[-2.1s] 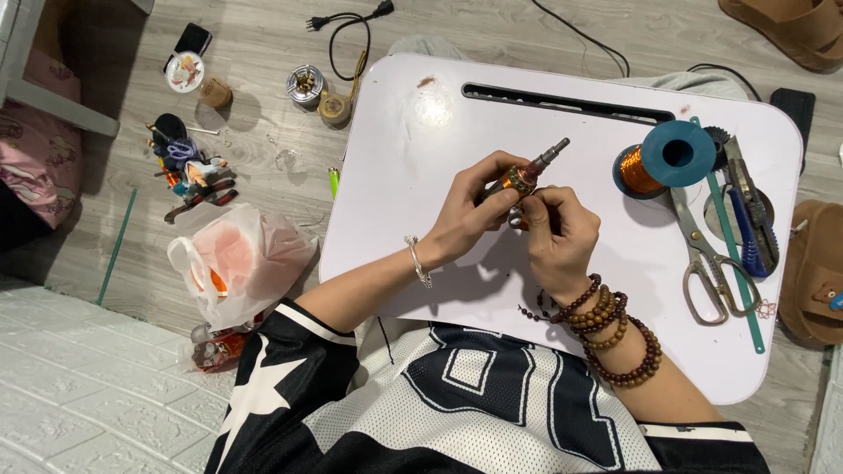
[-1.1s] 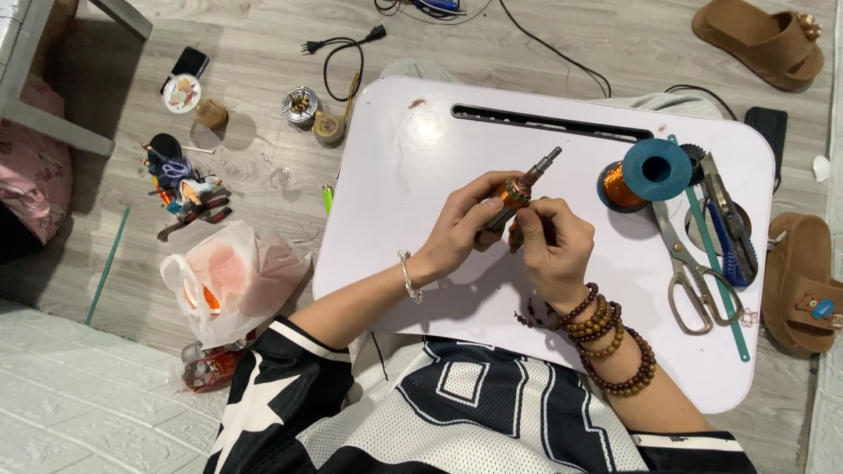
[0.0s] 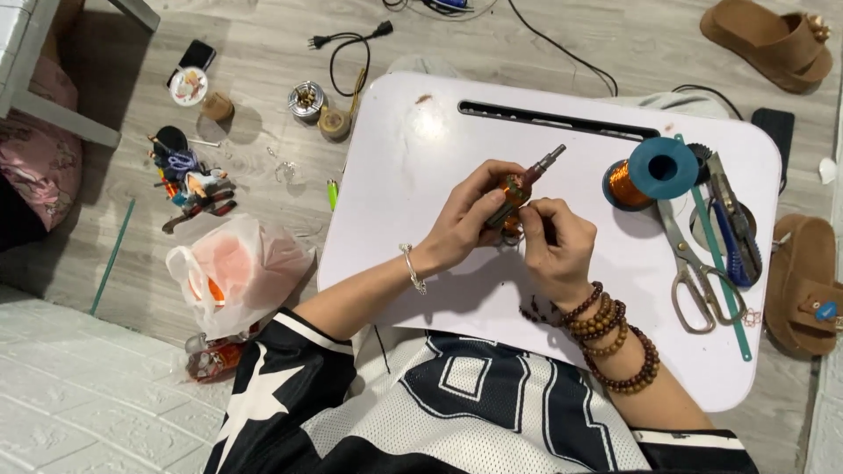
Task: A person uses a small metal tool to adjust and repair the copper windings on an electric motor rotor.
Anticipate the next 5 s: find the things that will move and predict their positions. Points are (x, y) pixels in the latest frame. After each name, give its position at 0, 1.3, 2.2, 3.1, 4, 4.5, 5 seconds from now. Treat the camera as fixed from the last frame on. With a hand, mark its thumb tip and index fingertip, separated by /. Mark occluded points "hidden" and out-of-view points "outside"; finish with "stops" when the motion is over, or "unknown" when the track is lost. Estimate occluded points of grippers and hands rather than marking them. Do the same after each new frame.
left hand: (501, 187)/(525, 173) (511, 193)/(534, 179) (511, 192)/(534, 173) (514, 184)/(542, 165) (517, 185)/(540, 163) (509, 190)/(534, 172) (519, 190)/(533, 155)

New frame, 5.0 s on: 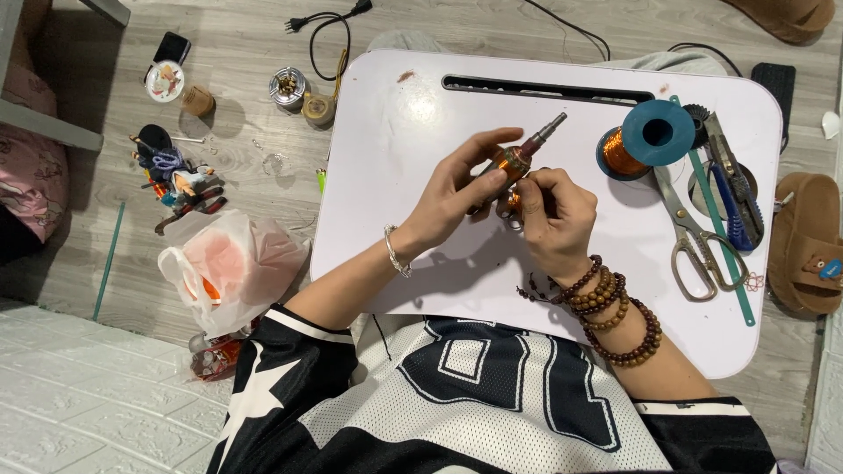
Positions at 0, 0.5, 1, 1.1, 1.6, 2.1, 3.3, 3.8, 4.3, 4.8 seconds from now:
left hand: (502, 170)/(517, 132) (492, 168)/(518, 146) (498, 175)/(520, 152) (499, 172)/(523, 154) (496, 168)/(517, 156) (487, 158)/(519, 139) (495, 167)/(518, 144) (493, 155)/(517, 130) (502, 162)/(518, 133) (497, 168)/(519, 146)

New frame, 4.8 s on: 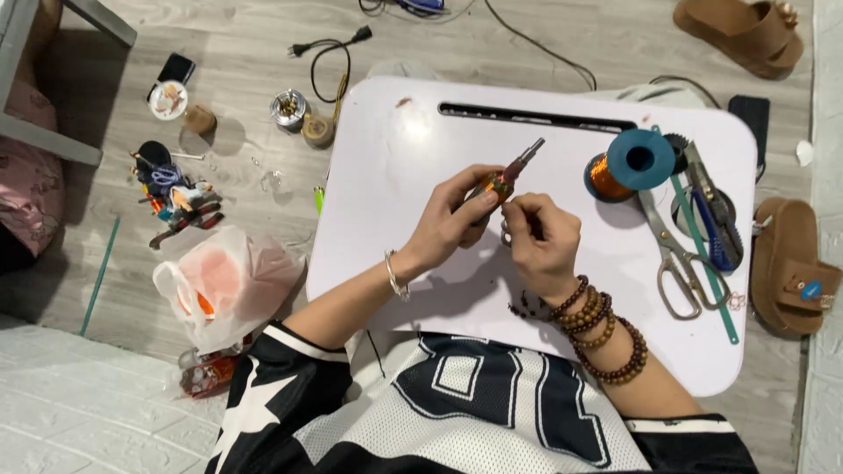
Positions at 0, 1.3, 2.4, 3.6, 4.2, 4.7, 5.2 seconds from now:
small tangled coil of copper wire: (506, 233) (506, 231) (522, 189) (512, 204) (504, 217) stops

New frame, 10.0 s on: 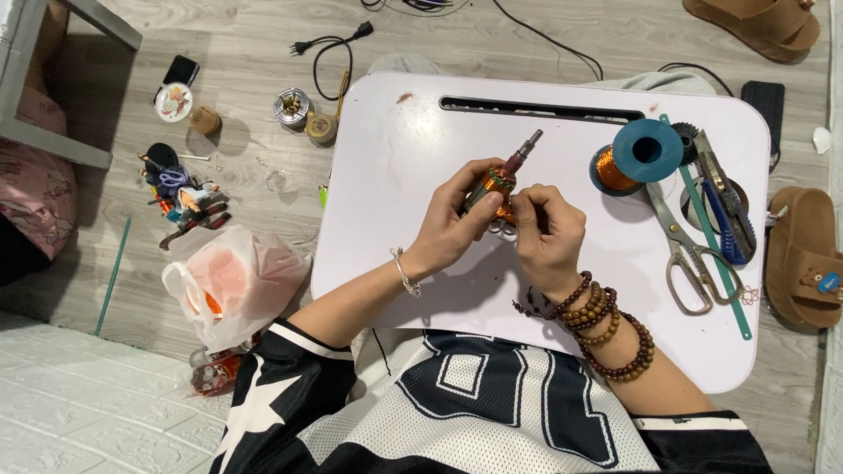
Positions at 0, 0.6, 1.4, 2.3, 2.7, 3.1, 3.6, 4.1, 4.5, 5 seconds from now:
left hand: (493, 191)/(507, 163) (495, 188)/(516, 162) (486, 189)/(504, 164) (489, 191)/(510, 169) (489, 179)/(510, 170) (479, 179)/(507, 158) (492, 190)/(509, 161) (486, 181)/(512, 159) (490, 189)/(511, 162) (497, 195)/(511, 162)

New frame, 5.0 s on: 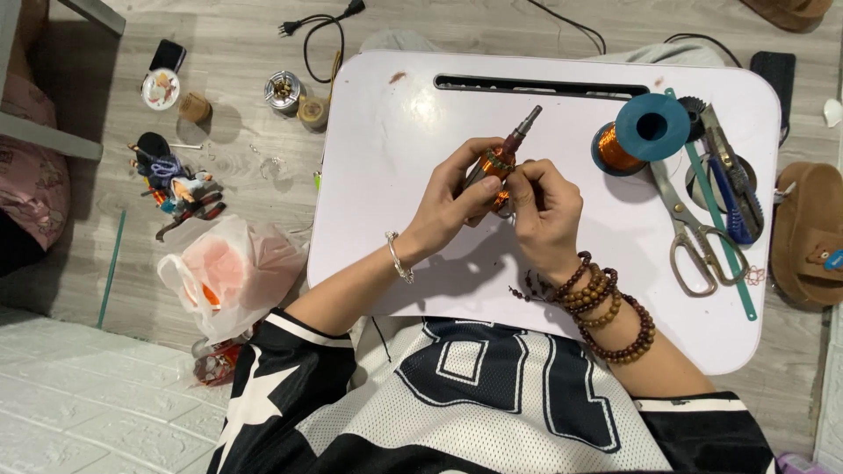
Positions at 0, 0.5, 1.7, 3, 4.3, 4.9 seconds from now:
electric motor rotor with copper windings: (497, 163) (494, 159) (480, 147) (494, 155) (500, 151) (494, 156)
left hand: (494, 176)/(508, 142) (475, 158)/(505, 128) (475, 152)/(492, 119) (476, 159)/(499, 135) (497, 157)/(512, 130) (484, 153)/(510, 135)
right hand: (514, 171)/(505, 192) (513, 169)/(508, 188) (513, 177)/(505, 190) (512, 168)/(508, 173) (506, 162)/(506, 173) (501, 167)/(502, 178)

